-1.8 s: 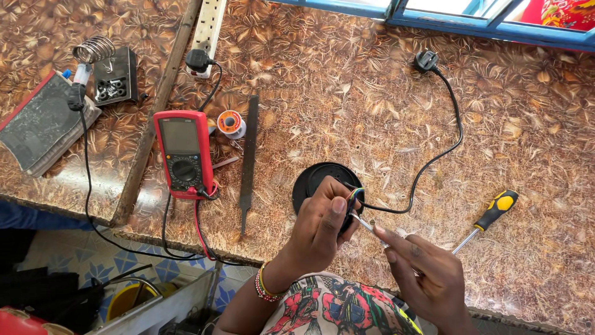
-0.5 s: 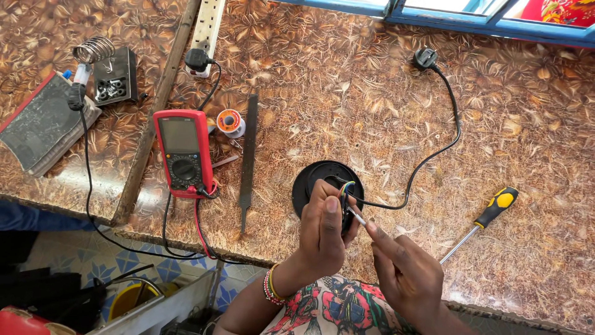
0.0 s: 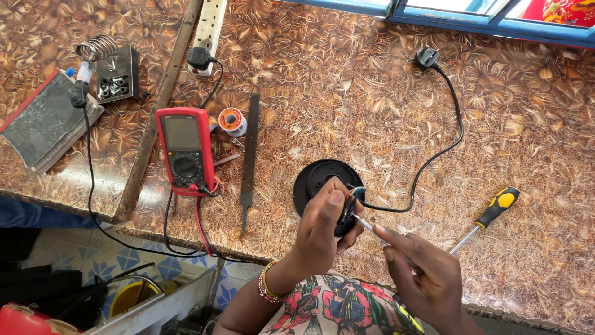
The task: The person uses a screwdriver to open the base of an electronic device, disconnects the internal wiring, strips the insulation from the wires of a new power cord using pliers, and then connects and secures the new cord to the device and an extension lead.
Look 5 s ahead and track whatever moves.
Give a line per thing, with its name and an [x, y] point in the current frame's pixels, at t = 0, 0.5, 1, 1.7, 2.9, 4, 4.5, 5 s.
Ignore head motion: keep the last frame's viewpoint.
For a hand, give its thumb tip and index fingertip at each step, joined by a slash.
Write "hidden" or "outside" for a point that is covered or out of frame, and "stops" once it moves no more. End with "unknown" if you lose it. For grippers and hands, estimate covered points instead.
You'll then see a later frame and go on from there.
clear tester screwdriver: [387, 240] [390, 239] [384, 238] [389, 238] [391, 238] [385, 236] [413, 205] [406, 207]
small round black connector: [345, 216] [346, 218] [345, 219] [347, 222] [347, 224] [345, 218] [353, 221] [359, 219]
left hand: [340, 194]/[353, 212] [346, 194]/[354, 215] [340, 197]/[353, 215] [347, 196]/[358, 220] [349, 199]/[355, 218] [341, 193]/[356, 212] [357, 197]/[352, 211] [357, 196]/[364, 214]
right hand: [387, 253]/[381, 228] [397, 251]/[383, 228] [387, 249]/[381, 229] [398, 252]/[386, 229] [400, 251]/[389, 231] [386, 244]/[384, 228] [369, 212]/[367, 208] [371, 207]/[368, 209]

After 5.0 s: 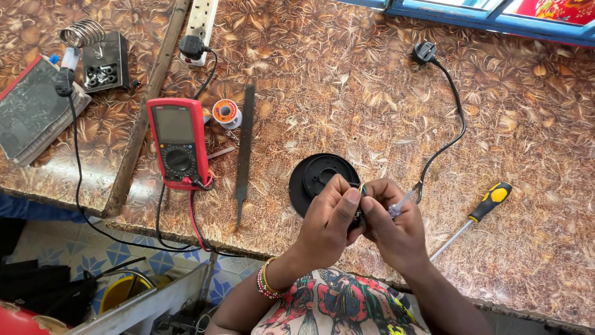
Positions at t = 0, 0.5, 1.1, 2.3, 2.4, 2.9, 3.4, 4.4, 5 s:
clear tester screwdriver: [402, 203] [400, 201] [407, 211] [384, 211] [381, 215] [397, 218] [395, 210] [424, 191] [433, 200]
small round black connector: [355, 215] [354, 213] [332, 200] [333, 191] [327, 188] [361, 165] [354, 170] [379, 186] [385, 188]
left hand: [353, 191]/[360, 210] [352, 190]/[358, 208] [312, 180]/[342, 200] [320, 174]/[344, 190] [311, 171]/[342, 182] [353, 201]/[358, 192] [357, 201]/[354, 188] [359, 207]/[361, 201] [364, 213]/[365, 201]
right hand: [367, 202]/[363, 204] [366, 195]/[360, 195] [375, 201]/[376, 192] [351, 220]/[344, 217] [349, 221]/[337, 216] [351, 207]/[357, 197] [359, 202]/[357, 200] [391, 184]/[374, 178] [395, 189]/[379, 175]

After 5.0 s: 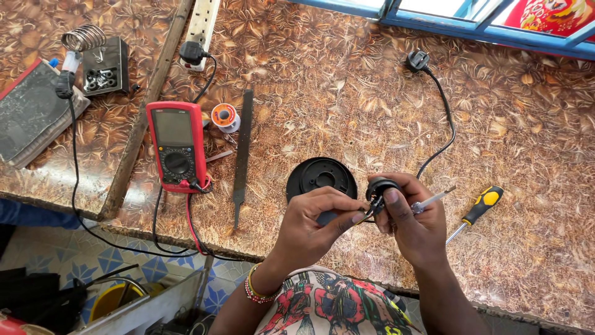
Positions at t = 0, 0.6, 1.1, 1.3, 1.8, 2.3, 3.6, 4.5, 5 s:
clear tester screwdriver: [428, 202] [430, 198] [432, 185] [431, 184] [432, 185] [432, 183] [432, 174] [378, 174] [391, 188]
small round black connector: [381, 191] [382, 191] [387, 182] [387, 180] [388, 182] [386, 181] [395, 172] [328, 168] [310, 175]
old black power cord with plug: [441, 151] [441, 150] [441, 150] [441, 150] [441, 150] [441, 150] [445, 153] [434, 156] [430, 199]
left hand: [362, 214]/[363, 203] [363, 217]/[364, 203] [353, 208]/[365, 198] [351, 208]/[364, 197] [358, 211]/[366, 200] [367, 223]/[369, 202] [369, 222]/[368, 194] [312, 179]/[320, 175] [284, 188]/[270, 163]
right hand: [391, 192]/[376, 178] [392, 190]/[377, 178] [398, 178]/[381, 170] [398, 178]/[379, 171] [398, 177]/[381, 172] [396, 178]/[380, 171] [405, 167]/[396, 171] [379, 196]/[372, 183] [491, 257]/[484, 250]

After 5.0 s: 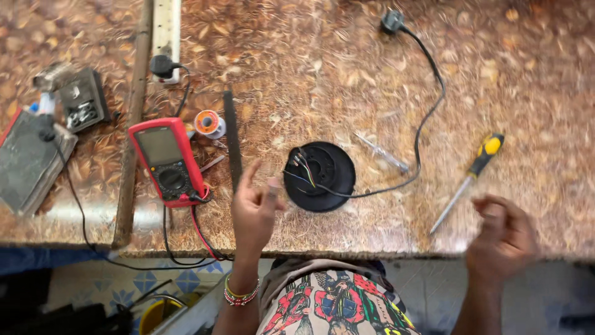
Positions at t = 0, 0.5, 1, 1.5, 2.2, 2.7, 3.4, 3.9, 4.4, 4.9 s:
new black power cord with ribbed sleeve: hidden [423, 249] [402, 258] outside outside [314, 58] [351, 139] [338, 86] [347, 76] [341, 89]
left hand: [275, 181]/[258, 159] [382, 286]/[387, 286] outside outside outside unknown
right hand: [497, 204]/[489, 198] [457, 280]/[455, 271] [414, 242]/[415, 237] outside outside [544, 270]/[509, 272] [568, 145]/[566, 127] [404, 175]/[409, 167] [386, 203]/[374, 201] [368, 215]/[362, 223]

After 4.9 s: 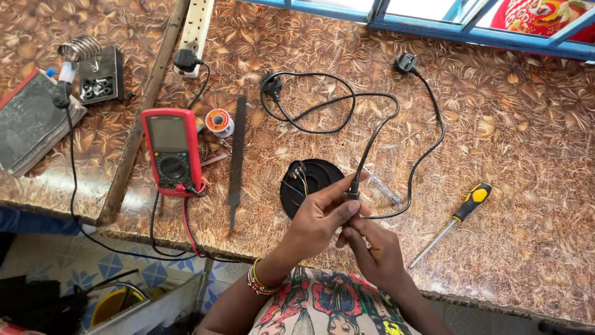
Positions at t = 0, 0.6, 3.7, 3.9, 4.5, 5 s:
new black power cord with ribbed sleeve: [346, 107] [372, 118] [384, 116] [381, 115] [352, 111] [354, 115]
green-handled cutting pliers: hidden hidden outside [459, 266] [381, 235] [375, 233]
left hand: [358, 206]/[366, 173] [339, 176]/[347, 170] [378, 212]/[378, 218] [405, 260]/[404, 219] [335, 204]/[341, 180] [352, 212]/[356, 191]
right hand: [349, 231]/[341, 240] [460, 308]/[449, 308] outside [478, 324]/[450, 313] [371, 260]/[370, 255] [361, 259]/[352, 247]

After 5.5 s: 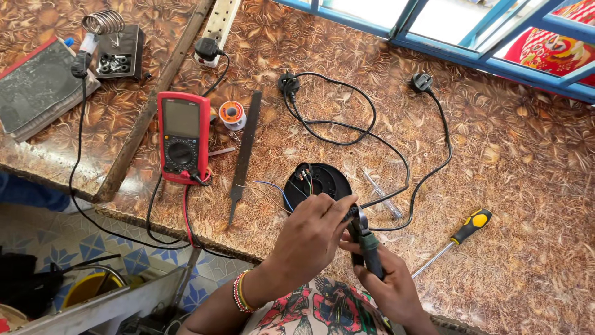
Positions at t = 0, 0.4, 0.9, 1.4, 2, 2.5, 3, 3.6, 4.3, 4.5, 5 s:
left hand: [348, 221]/[356, 193] [352, 222]/[342, 214] [341, 207]/[328, 232] [338, 213]/[344, 238] [349, 219]/[349, 235] [351, 221]/[348, 234] [348, 218]/[337, 242] [341, 207]/[337, 240] [354, 220]/[355, 226] [351, 224]/[358, 200] [360, 230]/[361, 191]
right hand: [354, 267]/[343, 246] [347, 262]/[341, 252] [350, 244]/[350, 233] [353, 249]/[353, 227] [352, 259]/[346, 254] [354, 262]/[350, 264] [353, 264]/[352, 267] [351, 257]/[354, 262] [356, 261]/[354, 255] [360, 258]/[358, 251] [357, 253]/[356, 250]

